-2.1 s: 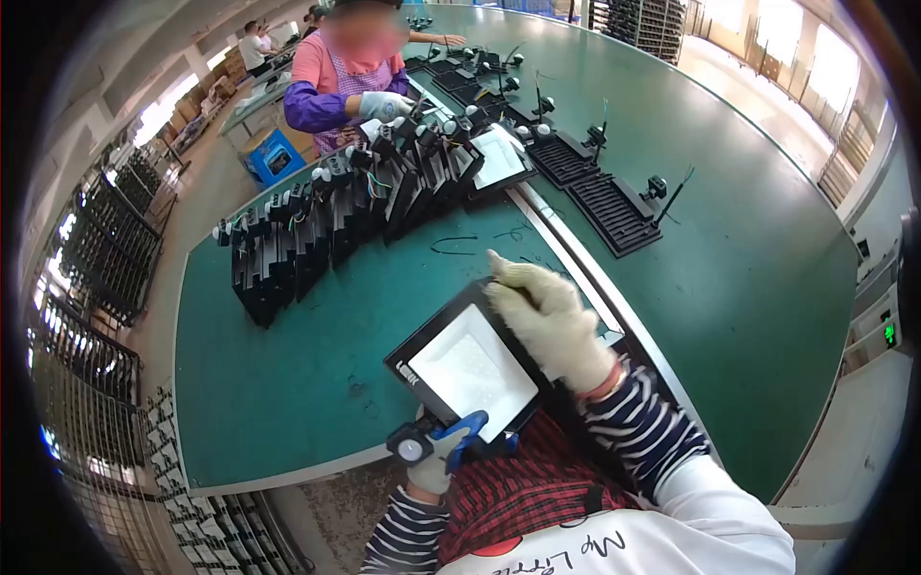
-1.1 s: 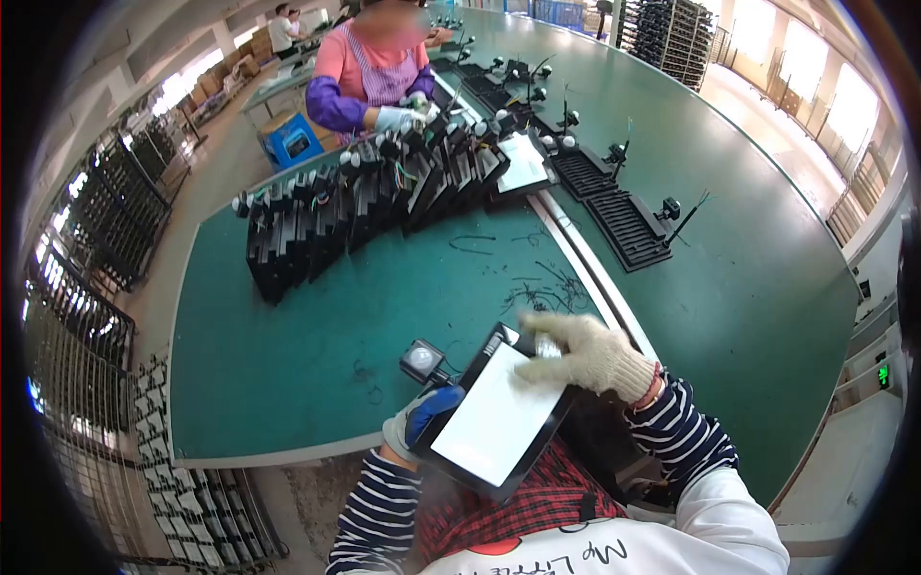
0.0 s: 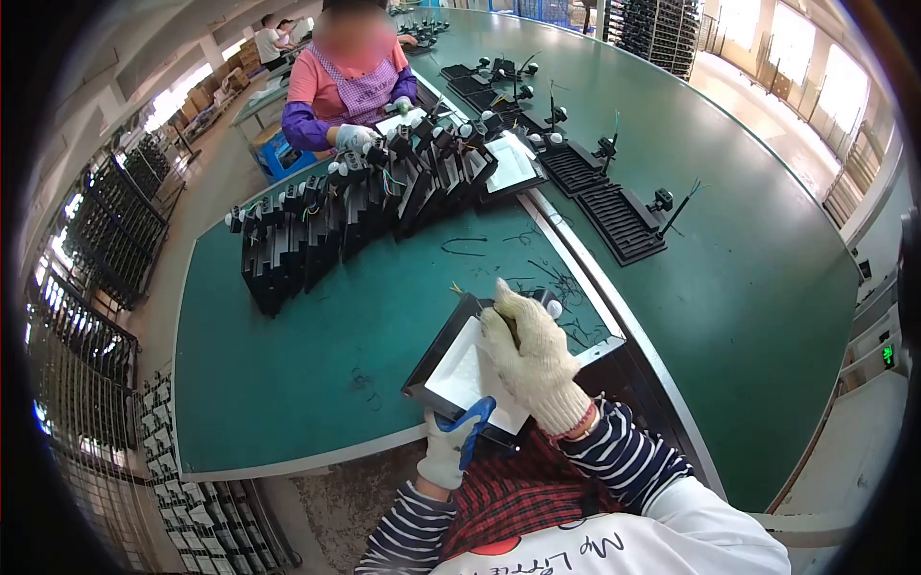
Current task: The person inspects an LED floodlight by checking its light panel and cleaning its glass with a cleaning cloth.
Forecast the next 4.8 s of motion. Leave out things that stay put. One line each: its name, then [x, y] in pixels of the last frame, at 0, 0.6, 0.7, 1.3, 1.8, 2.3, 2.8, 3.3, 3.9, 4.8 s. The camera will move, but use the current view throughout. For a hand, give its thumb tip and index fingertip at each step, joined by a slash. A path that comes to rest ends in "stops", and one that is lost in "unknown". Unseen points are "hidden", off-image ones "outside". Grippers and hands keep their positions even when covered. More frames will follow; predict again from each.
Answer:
black LED floodlight with sensor: [469, 374] [481, 387] [484, 392] [493, 403] [484, 400] [481, 405] [486, 434] [470, 427] [471, 379] [468, 391]
small scraper blade: [530, 339] [509, 306] [514, 311] [522, 321] [478, 327] [495, 338] [511, 348] [526, 357] [543, 303] [505, 313]
left hand: [480, 410]/[451, 375] [467, 407]/[447, 373] [461, 410]/[445, 375] [468, 413]/[458, 383] [470, 406]/[465, 378] [477, 406]/[474, 378] [479, 429]/[473, 396] [446, 391]/[469, 380] [429, 390]/[411, 360] [450, 405]/[420, 370]
right hand: [493, 322]/[501, 296] [514, 323]/[515, 291] [523, 328]/[520, 296] [533, 331]/[520, 303] [488, 339]/[474, 308] [443, 350]/[434, 325] [466, 381]/[457, 374] [507, 390]/[509, 364] [546, 319]/[545, 289] [518, 309]/[514, 288]

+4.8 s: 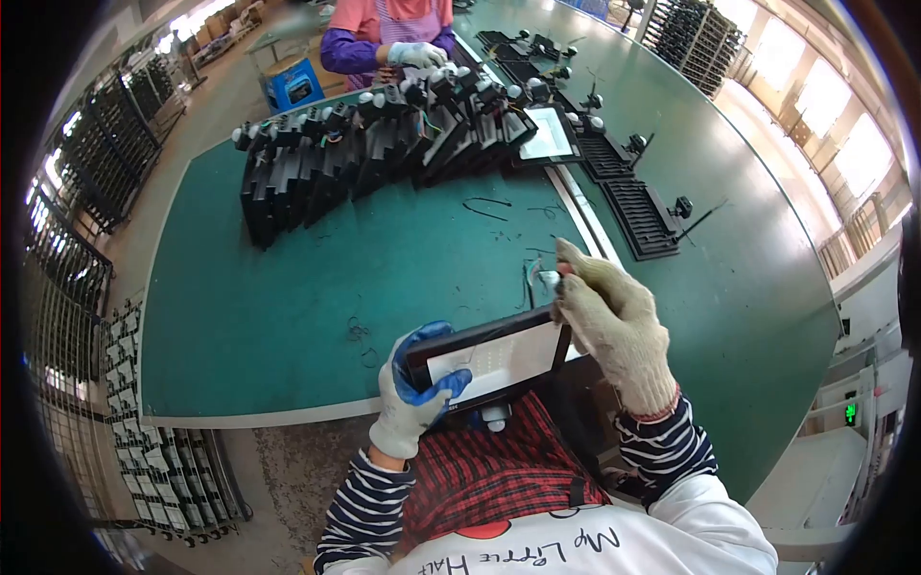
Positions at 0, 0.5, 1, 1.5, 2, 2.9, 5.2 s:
black LED floodlight with sensor: [486, 359] [519, 357] [469, 400] [471, 428] [472, 431] [456, 424] [461, 353]
small scraper blade: [551, 282] [542, 314] [532, 343] [524, 368] [518, 365] hidden hidden
left hand: [466, 373]/[436, 329] [497, 386]/[459, 343] [445, 355]/[451, 338] [479, 373]/[468, 355] [485, 376]/[483, 366] [457, 379]/[460, 349] [482, 415]/[439, 389]
right hand: [569, 280]/[561, 257] [526, 418]/[501, 377] [619, 312]/[600, 313] [545, 383]/[534, 369] [539, 386]/[537, 378] [571, 449]/[571, 446] [624, 337]/[629, 285]

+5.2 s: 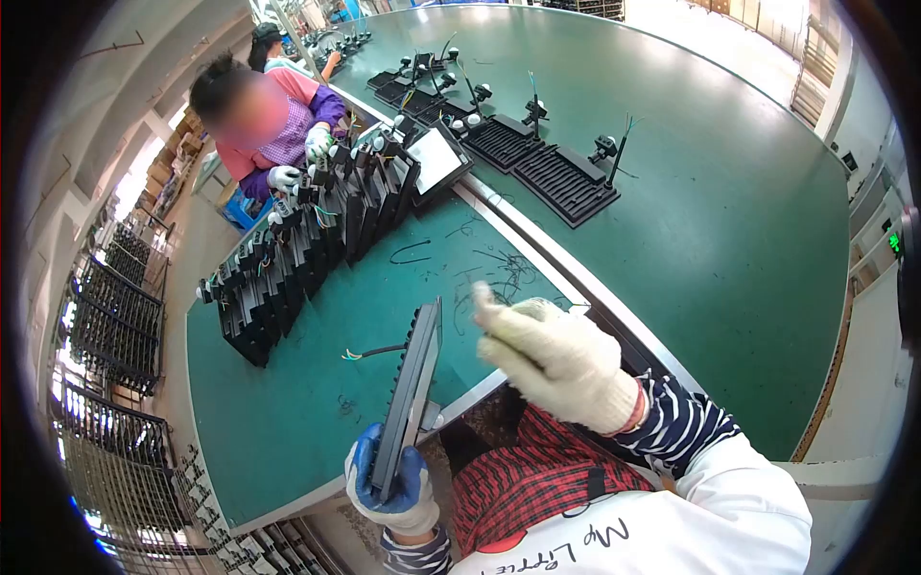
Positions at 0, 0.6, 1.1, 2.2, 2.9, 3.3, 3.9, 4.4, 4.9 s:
black LED floodlight with sensor: [410, 398] [417, 402] [401, 390] [497, 431] [426, 364] [422, 370] [415, 380] stops
left hand: [412, 451]/[363, 441] [416, 455]/[365, 437] [371, 455]/[331, 424] [453, 527]/[461, 522] [389, 410]/[380, 396] [433, 362]/[411, 327] [463, 330]/[447, 316] [451, 323]/[438, 311] [461, 318]/[446, 293]
right hand: [495, 348]/[487, 294] [500, 281]/[504, 258] [483, 263]/[487, 276] [428, 307]/[420, 340] [425, 246]/[415, 261] [403, 314]/[403, 297] [427, 306]/[420, 285] [413, 298]/[407, 279] [409, 271]/[408, 269]

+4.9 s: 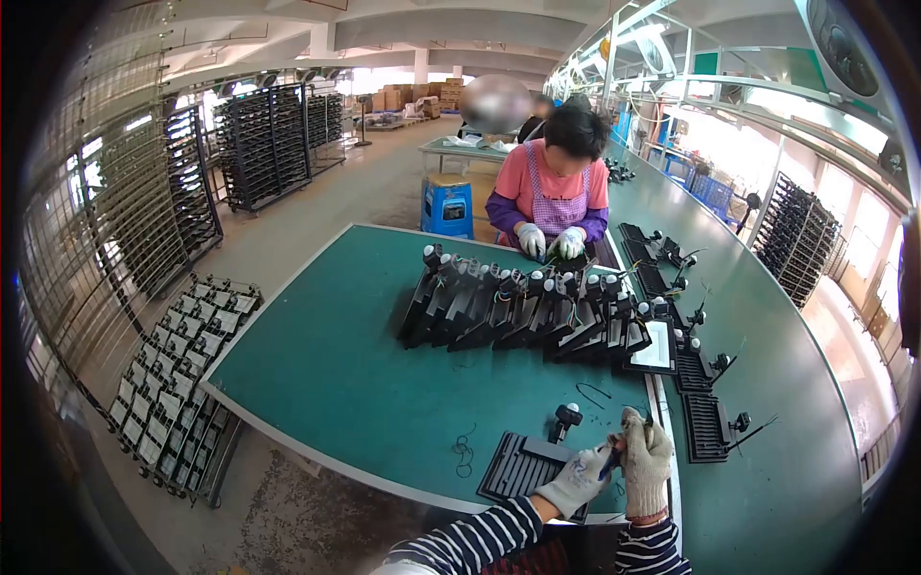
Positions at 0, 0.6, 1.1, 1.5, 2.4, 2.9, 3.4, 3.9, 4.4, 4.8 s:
black LED floodlight with sensor: [532, 474] [532, 474] [532, 474] [532, 474] [725, 507] [711, 496] [708, 454] [700, 371] stops
black LED floodlight with sensor: [413, 309] [413, 309] [413, 309] [413, 309] [401, 293] [375, 279] [367, 367] [585, 493] [542, 500] [509, 479]
small scraper blade: hidden hidden hidden hidden hidden hidden hidden hidden [635, 472] [624, 514]
black LED floodlight with sensor: [705, 427] [705, 427] [705, 427] [705, 427] [705, 427] [705, 427] [702, 391] [683, 328] stops
black LED floodlight with sensor: [692, 371] [692, 371] [692, 371] [692, 371] [692, 371] [692, 371] [689, 340] [664, 291] stops
black LED floodlight with sensor: [672, 322] [672, 322] [672, 322] [672, 322] [672, 322] [672, 322] [672, 301] [650, 263] stops
left hand: [607, 466]/[616, 445] [604, 481]/[611, 455] [600, 481]/[607, 461] [629, 468]/[631, 441] [428, 249]/[408, 234] [363, 219]/[370, 233] [329, 272]/[353, 250] [614, 500]/[637, 440] [538, 517]/[549, 506] [512, 511]/[521, 502]
right hand: [632, 420]/[625, 416] [635, 444]/[637, 431] [635, 450]/[636, 438] [599, 492]/[631, 468] [749, 522]/[754, 526] [734, 524]/[747, 523] [721, 473]/[740, 484] [641, 464]/[616, 475] [636, 484]/[623, 475] [619, 525]/[636, 505]

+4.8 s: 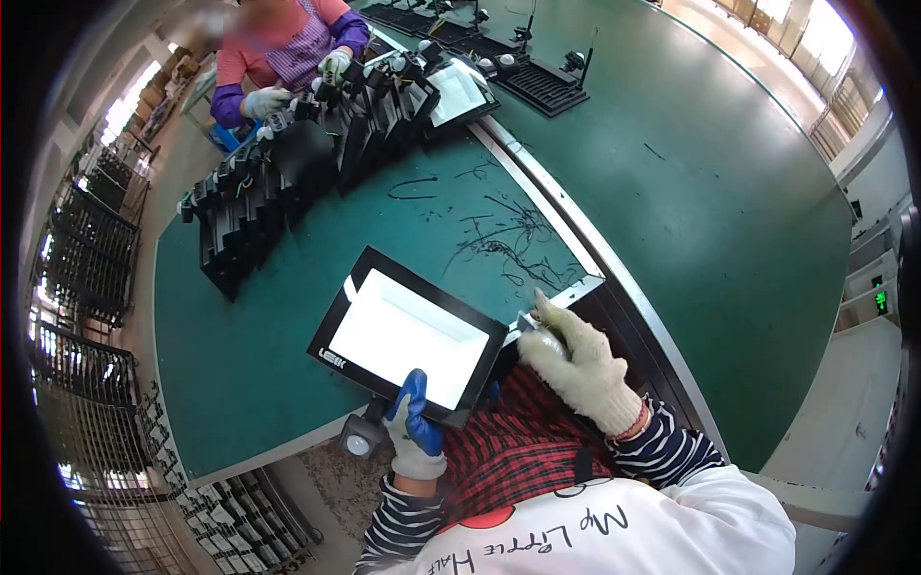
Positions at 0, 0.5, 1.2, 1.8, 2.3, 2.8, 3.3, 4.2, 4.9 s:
black LED floodlight with sensor: [409, 336] [431, 362] [433, 387] [351, 330] [367, 318] [391, 327] [416, 329] [466, 353] [409, 314]
small scraper blade: [528, 322] [522, 274] [498, 295] [505, 312] [510, 325] [506, 309] [455, 271] hidden hidden
left hand: [407, 388]/[414, 368] [399, 389]/[417, 345] [393, 404]/[415, 356] [331, 379]/[322, 321] [359, 363]/[368, 329] [398, 367]/[403, 340] [421, 388]/[414, 364] [433, 387]/[429, 354] [316, 417]/[344, 350]
right hand: [528, 345]/[541, 297] [537, 277]/[525, 269] [514, 300]/[520, 304] [501, 452]/[483, 429] [521, 345]/[522, 298] [512, 324]/[515, 294] [458, 283]/[464, 262] [410, 296]/[399, 260] [492, 297]/[481, 273]

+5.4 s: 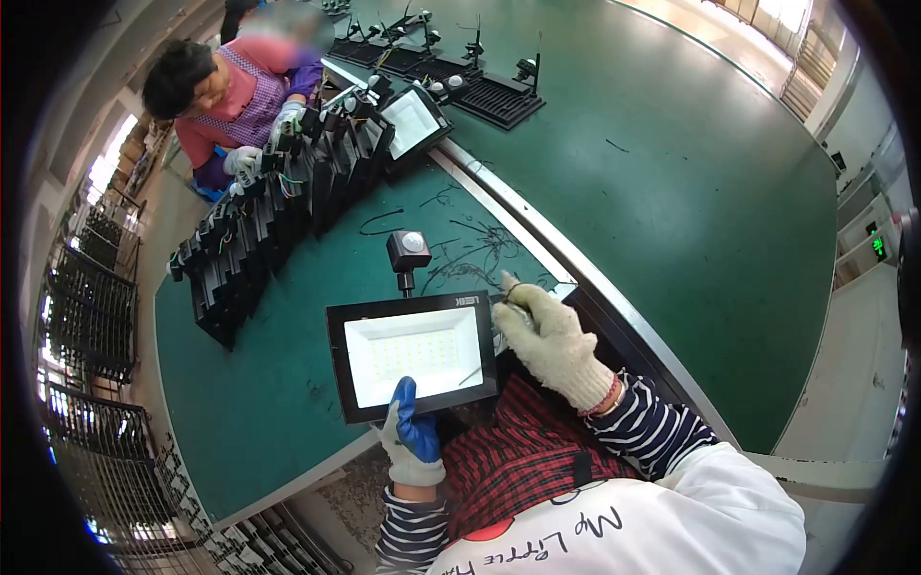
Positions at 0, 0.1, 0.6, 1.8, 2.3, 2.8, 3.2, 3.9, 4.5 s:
black LED floodlight with sensor: [413, 355] [415, 357] [422, 352] [411, 398] [403, 403] [418, 434] [424, 441] [411, 383] [413, 390]
small scraper blade: [499, 299] [499, 299] [484, 297] [366, 335] [365, 350] [365, 365] [363, 401] hidden hidden
left hand: [394, 393]/[400, 369] [396, 396]/[402, 372] [400, 397]/[407, 374] [387, 402]/[378, 364] [389, 410]/[386, 369] [409, 435]/[404, 400] [404, 432]/[409, 412] [382, 400]/[378, 358] [390, 404]/[382, 363]
right hand: [502, 310]/[510, 300] [499, 312]/[507, 305] [495, 304]/[491, 290] [374, 337]/[360, 318] [360, 385]/[345, 355] [369, 369]/[360, 352] [370, 394]/[363, 383] [427, 356]/[413, 324] [399, 349]/[383, 318]

